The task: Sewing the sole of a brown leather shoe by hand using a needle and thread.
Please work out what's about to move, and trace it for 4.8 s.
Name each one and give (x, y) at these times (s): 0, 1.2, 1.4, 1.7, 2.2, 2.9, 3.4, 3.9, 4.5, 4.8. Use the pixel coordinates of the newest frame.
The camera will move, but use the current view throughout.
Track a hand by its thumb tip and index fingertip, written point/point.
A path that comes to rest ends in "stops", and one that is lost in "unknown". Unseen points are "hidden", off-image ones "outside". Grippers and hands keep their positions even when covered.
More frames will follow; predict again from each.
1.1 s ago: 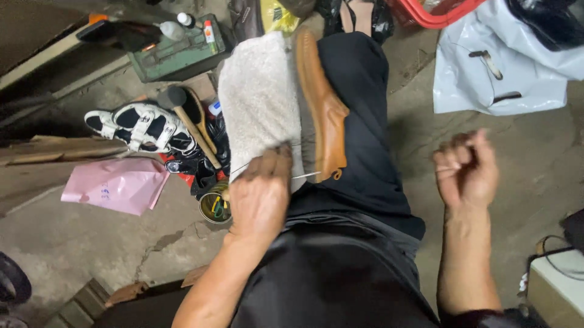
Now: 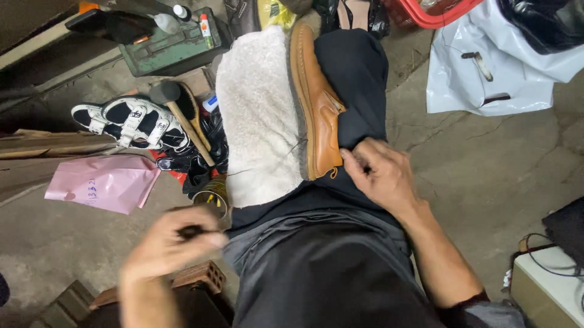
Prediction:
brown leather shoe: (316, 105) (323, 104) (323, 104) (315, 98) (311, 96) (302, 96) (307, 94) (294, 104) (294, 104) (304, 103)
stitching awl needle: (192, 232) (299, 175) (261, 172) (268, 166) (285, 160) (282, 157) (295, 148) (263, 152) (269, 150) (271, 151)
dark sewing thread: (265, 162) (240, 171) (288, 145) (288, 145) (288, 145) hidden hidden (270, 147) (276, 146) (286, 143)
left hand: (217, 241)/(212, 240) (302, 164)/(308, 154) (281, 168)/(277, 143) (267, 193)/(264, 157) (268, 185)/(279, 162) (241, 188)/(283, 155) (279, 165)/(296, 156) (255, 160)/(251, 166) (252, 158)/(261, 160) (275, 156)/(271, 158)
right hand: (344, 153)/(362, 168) (422, 154)/(416, 168) (388, 151)/(381, 146) (310, 167)/(316, 148) (302, 162)/(299, 154) (295, 164)/(297, 164) (301, 156)/(301, 154) (412, 126)/(416, 128) (346, 183)/(344, 184) (328, 146)/(318, 141)

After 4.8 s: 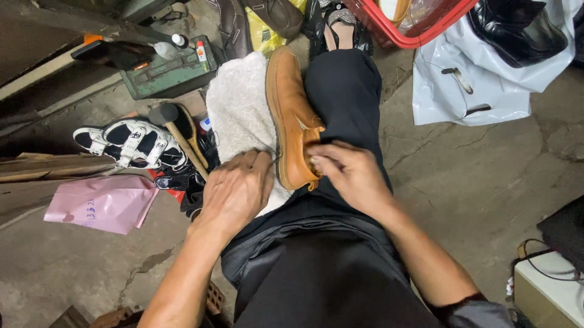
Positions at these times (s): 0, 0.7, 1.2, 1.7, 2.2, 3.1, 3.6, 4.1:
brown leather shoe: (293, 120) (293, 122) (309, 124) (298, 123) (298, 120) (325, 121) (297, 108) (305, 111)
stitching awl needle: (264, 165) (269, 168) (240, 176) (218, 192) (259, 183) (303, 181) (77, 290) (85, 243)
dark sewing thread: (274, 157) (266, 161) (250, 171) (264, 167) (270, 166) (240, 171) (247, 161) (255, 162)
left hand: (267, 170)/(264, 172) (276, 173)/(263, 168) (275, 193)/(237, 180) (249, 181)/(244, 180) (264, 182)/(261, 173) (280, 172)/(288, 157) (9, 282)/(24, 298) (96, 234)/(97, 239)
right hand: (317, 159)/(307, 154) (317, 167)/(304, 144) (358, 159)/(348, 150) (313, 183)/(336, 136) (287, 184)/(321, 124) (308, 177)/(336, 118) (310, 163)/(331, 112) (426, 133)/(431, 146)

